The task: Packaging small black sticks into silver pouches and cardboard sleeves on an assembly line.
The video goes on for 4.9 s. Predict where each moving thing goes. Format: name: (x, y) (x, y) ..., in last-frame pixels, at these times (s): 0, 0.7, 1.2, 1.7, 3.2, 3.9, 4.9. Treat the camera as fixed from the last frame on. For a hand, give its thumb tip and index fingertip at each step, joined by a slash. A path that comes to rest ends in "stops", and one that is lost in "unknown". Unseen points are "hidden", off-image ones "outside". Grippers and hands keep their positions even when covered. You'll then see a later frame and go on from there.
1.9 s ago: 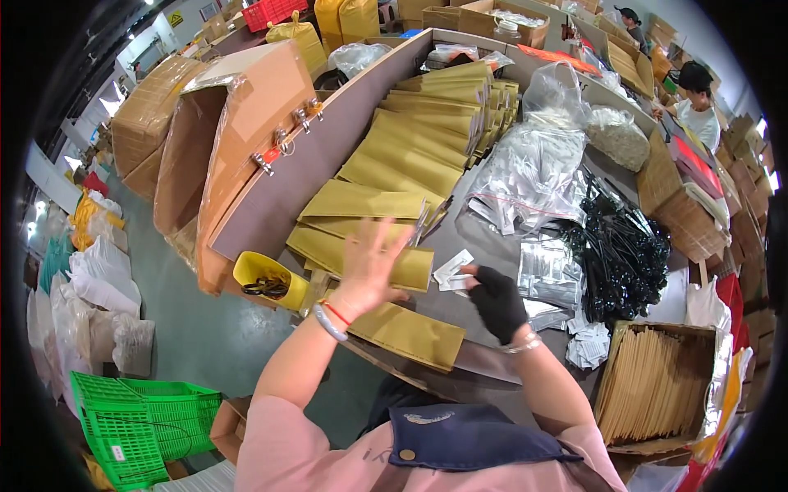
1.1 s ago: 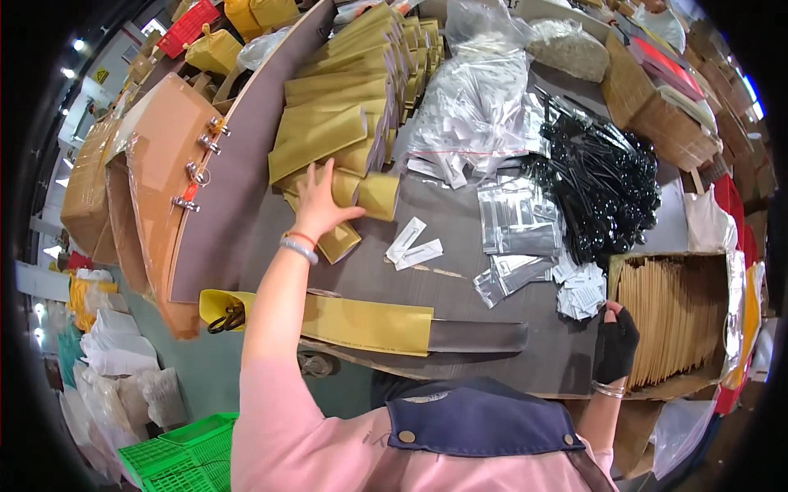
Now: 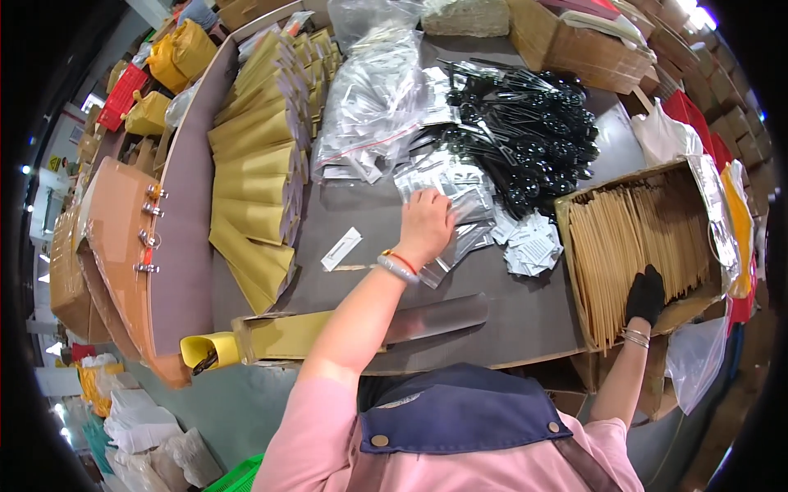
gold paper sleeve: (295, 335) (295, 335) (295, 335) (295, 335) (341, 329) (248, 261) (248, 261)
pair of wooden chopsticks: hidden (559, 181) (523, 170) (538, 181) (439, 322) hidden hidden
silver pouch: (462, 209) (442, 318) (440, 320) hidden hidden hidden hidden
left hand: (448, 215)/(447, 204) (427, 321)/(439, 304) (495, 243)/(504, 220) (469, 314)/(478, 276) (412, 343)/(417, 301) (371, 323)/(346, 286) (351, 255)/(342, 244)
right hand: (642, 270)/(646, 270) (562, 230)/(567, 229) (559, 199)/(563, 188) (567, 220)/(572, 215) (448, 326)/(453, 318) (473, 330)/(477, 290) (614, 267)/(630, 256)

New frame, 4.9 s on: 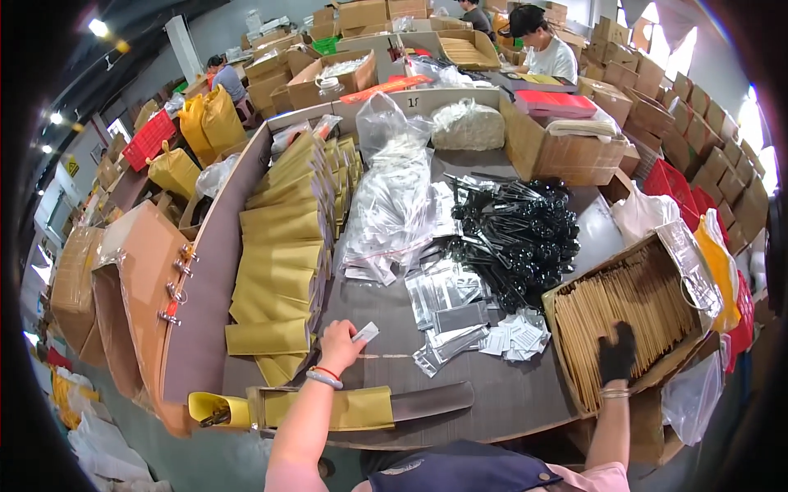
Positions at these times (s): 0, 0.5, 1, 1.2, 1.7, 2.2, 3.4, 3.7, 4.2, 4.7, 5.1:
curved metal scoop: (431, 401) (431, 401) (431, 401) (431, 401) (431, 401) (431, 401) (431, 401) (431, 401) (431, 401) (442, 392) (457, 374)
gold paper sleeve: (341, 408) (341, 408) (341, 408) (341, 408) (341, 408) (341, 408) (341, 408) (341, 408) (342, 400) (350, 400) (270, 332)
pair of wooden chopsticks: hidden hidden (549, 351) (537, 358) (549, 340) (507, 280) (508, 321) (447, 371) (425, 401) hidden hidden
black plastic spoon: hidden hidden hidden hidden hidden hidden (468, 373) (436, 395) hidden hidden hidden
narrow white packet: (364, 333) (439, 320) hidden hidden hidden hidden hidden hidden hidden hidden hidden
silver pouch: (461, 317) (461, 317) (461, 322) (461, 330) (430, 400) (431, 404) (431, 404) (431, 404) hidden hidden hidden
small white sachet: hidden hidden hidden hidden hidden (496, 340) (442, 396) (442, 396) hidden hidden hidden
left hand: (362, 343)/(354, 333) (435, 330)/(430, 326) (454, 331)/(451, 315) (457, 349)/(453, 336) (425, 409)/(427, 387) (485, 360)/(495, 330) (422, 424)/(427, 397) (408, 435)/(414, 410) (408, 418)/(406, 383) (415, 403)/(431, 389) (343, 371)/(336, 352)
right hand: (598, 339)/(611, 327) (633, 336)/(638, 332) (535, 361)/(538, 361) (517, 368)/(516, 369) (541, 350)/(538, 348) (528, 326)/(536, 302) (510, 366)/(504, 375) (476, 390)/(477, 379) (442, 405)/(428, 392) (445, 408)/(445, 378) (485, 394)/(488, 360)

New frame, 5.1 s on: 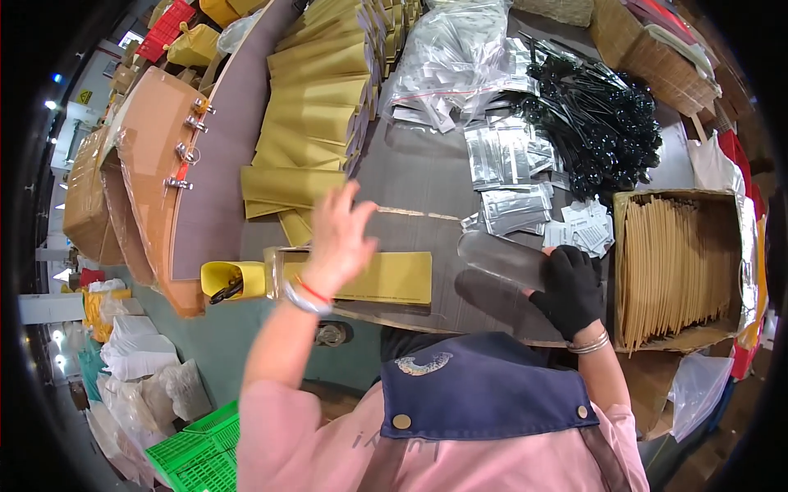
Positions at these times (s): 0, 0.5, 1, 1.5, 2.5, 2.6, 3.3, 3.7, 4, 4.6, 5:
curved metal scoop: (505, 260) (473, 285) (476, 296) stops
pair of wooden chopsticks: hidden hidden hidden hidden hidden hidden hidden hidden hidden (714, 243) (611, 203)
silver pouch: hidden hidden hidden hidden hidden hidden hidden (475, 222) (480, 225) (509, 238) (478, 295)
bunch of white packets: hidden hidden (438, 92) (465, 72) (417, 153) stops
pile of silver pouches: (507, 153) (507, 153) (507, 153) (507, 153) (493, 171) (491, 175) (509, 171) stops
left hand: (375, 237)/(370, 212) (429, 282)/(390, 238) (456, 149)/(439, 111) (494, 97)/(425, 69) (401, 172)/(381, 126) (397, 170)/(377, 126) (428, 218)/(429, 211) (467, 243)/(487, 219) (479, 230)/(492, 205) (511, 243)/(516, 230) (503, 288)/(522, 260)
right hand: (532, 293)/(546, 254) (490, 307)/(496, 265) (531, 280)/(545, 260) (524, 281)/(539, 262) (489, 175)/(503, 144) (488, 180)/(500, 147) (649, 260)/(658, 250) (671, 291)/(675, 291) (671, 294)/(676, 292) (677, 284)/(681, 273) (596, 245)/(602, 236)

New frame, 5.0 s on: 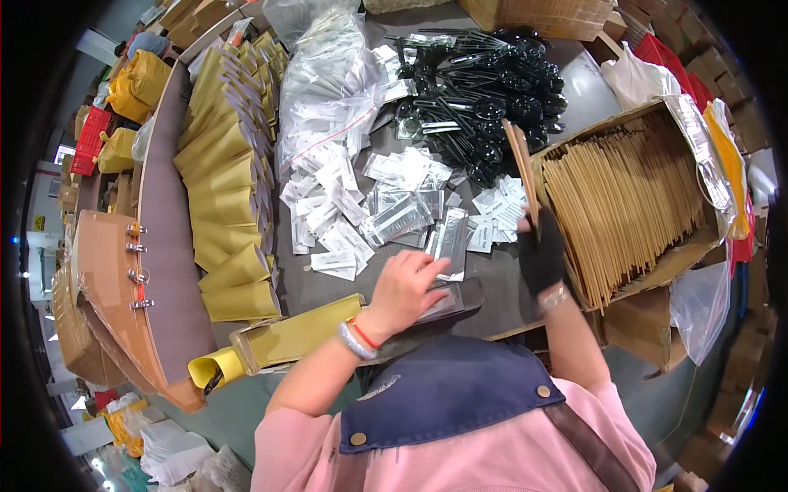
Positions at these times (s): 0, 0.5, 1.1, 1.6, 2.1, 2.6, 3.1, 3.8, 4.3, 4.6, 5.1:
curved metal scoop: (446, 301) (446, 301) (446, 301) (446, 301) (446, 301) (432, 300) (427, 291) (396, 306) (421, 297) stops
gold paper sleeve: (302, 333) (302, 333) (302, 333) (302, 333) (309, 333) (326, 325) (234, 271) stops
pair of wooden chopsticks: (523, 172) (459, 137) (561, 176) (443, 261) (413, 313) hidden hidden hidden hidden hidden hidden
black plastic spoon: hidden hidden (483, 239) (415, 298) (407, 300) hidden hidden hidden hidden hidden hidden
silver pouch: hidden hidden hidden (380, 224) (380, 224) (380, 224) (380, 224) (380, 224) (388, 221) (394, 218) (431, 296)
small white sachet: hidden hidden (437, 303) (411, 315) hidden hidden hidden hidden hidden hidden hidden
left hand: (442, 297)/(448, 266) (471, 246)/(472, 215) (412, 324)/(411, 294) (391, 347)/(393, 320) (396, 336)/(385, 295) (404, 320)/(416, 301) (370, 313)/(335, 286) (350, 282)/(328, 253) (383, 240)/(373, 223) (387, 238)/(378, 216) (433, 291)/(433, 264)
right hand: (522, 221)/(525, 208) (500, 165)/(500, 156) (525, 231)/(523, 233) (463, 295)/(466, 286) (431, 315)/(415, 299) (432, 316)/(425, 284) (459, 311)/(455, 271) (419, 314)/(405, 275) (639, 221)/(645, 212) (645, 219)/(651, 214) (480, 198)/(486, 166)

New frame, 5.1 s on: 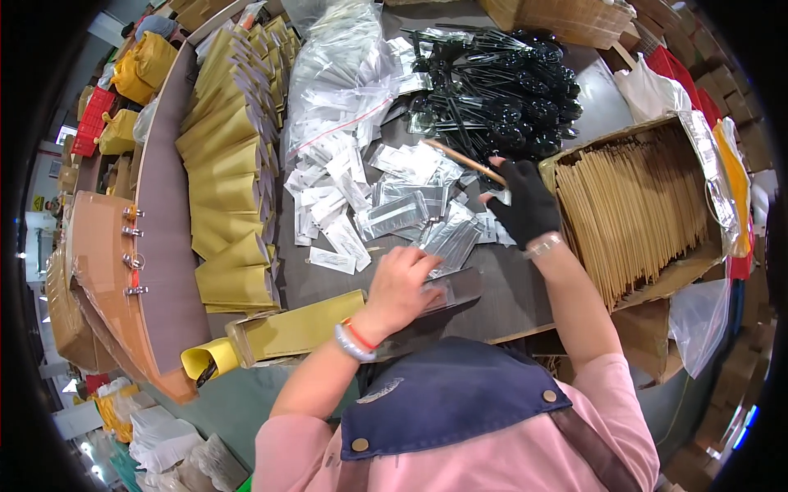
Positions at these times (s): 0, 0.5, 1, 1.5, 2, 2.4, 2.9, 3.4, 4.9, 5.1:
curved metal scoop: (446, 292) (446, 292) (446, 292) (446, 292) (446, 292) (446, 292) (446, 292) (407, 284) (431, 297) (431, 297)
gold paper sleeve: (302, 326) (302, 326) (302, 326) (302, 326) (302, 326) (298, 331) (316, 326) (266, 305) (228, 271) (228, 271)
pair of wooden chopsticks: (468, 162) (473, 157) (591, 169) (593, 201) (464, 245) (436, 298) (431, 295) hidden hidden hidden
black plastic spoon: hidden hidden (505, 200) (499, 215) (416, 291) (407, 290) (409, 289) hidden hidden hidden
left hand: (437, 291)/(438, 264) (489, 245)/(484, 218) (418, 285)/(417, 282) (449, 252)/(444, 240) (403, 335)/(407, 315) (374, 332)/(358, 296) (398, 324)/(391, 283) (338, 312)/(345, 297) (337, 272)/(325, 247) (334, 267)/(329, 261)
right hand: (489, 198)/(497, 166) (498, 171)/(506, 158) (560, 205)/(558, 201) (555, 226)/(550, 223) (465, 280)/(465, 272) (461, 300)/(439, 285) (454, 289)/(457, 287) (451, 302)/(452, 260) (463, 274)/(463, 238) (615, 219)/(624, 208)

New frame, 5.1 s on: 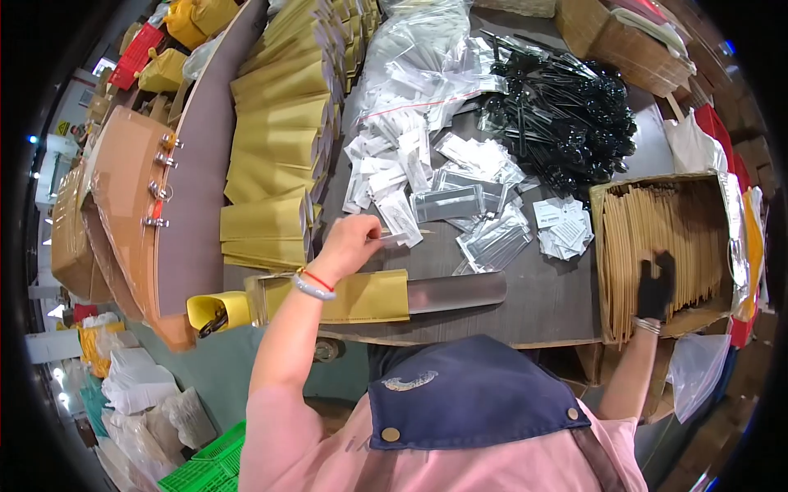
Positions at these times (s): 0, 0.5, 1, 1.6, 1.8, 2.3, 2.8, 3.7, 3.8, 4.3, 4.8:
curved metal scoop: (457, 293) (457, 293) (457, 293) (457, 293) (457, 293) (457, 293) (457, 293) (457, 293) (457, 293) (482, 258) (466, 292)
gold paper sleeve: (350, 299) (350, 299) (350, 299) (350, 299) (350, 299) (350, 299) (350, 299) (359, 294) (359, 292) (270, 218) (261, 201)
pair of wooden chopsticks: hidden hidden (594, 161) (523, 163) (548, 154) (503, 239) (468, 250) (465, 289) hidden hidden hidden
black plastic spoon: hidden hidden hidden hidden hidden (469, 284) (450, 281) (460, 275) hidden hidden hidden
silver pouch: (447, 204) (456, 204) (465, 294) (453, 290) (453, 290) (453, 290) (453, 290) hidden hidden hidden hidden
small white sachet: hidden hidden hidden hidden (493, 268) (460, 297) (460, 297) hidden hidden hidden hidden
left hand: (376, 242)/(373, 234) (440, 220)/(440, 195) (490, 274)/(498, 245) (527, 243)/(533, 215) (486, 291)/(494, 254) (424, 327)/(438, 298) (412, 328)/(419, 297) (443, 302)/(460, 269) (443, 299)/(463, 265) (336, 239)/(343, 230) (412, 296)/(375, 255)
right hand: (645, 255)/(655, 247) (665, 273)/(671, 270) (617, 208)/(618, 195) (554, 190)/(552, 188) (576, 188)/(576, 188) (518, 280)/(515, 280) (494, 282)/(493, 272) (472, 292)/(471, 286) (459, 297)/(457, 282) (512, 293)/(525, 251) (507, 314)/(511, 271)

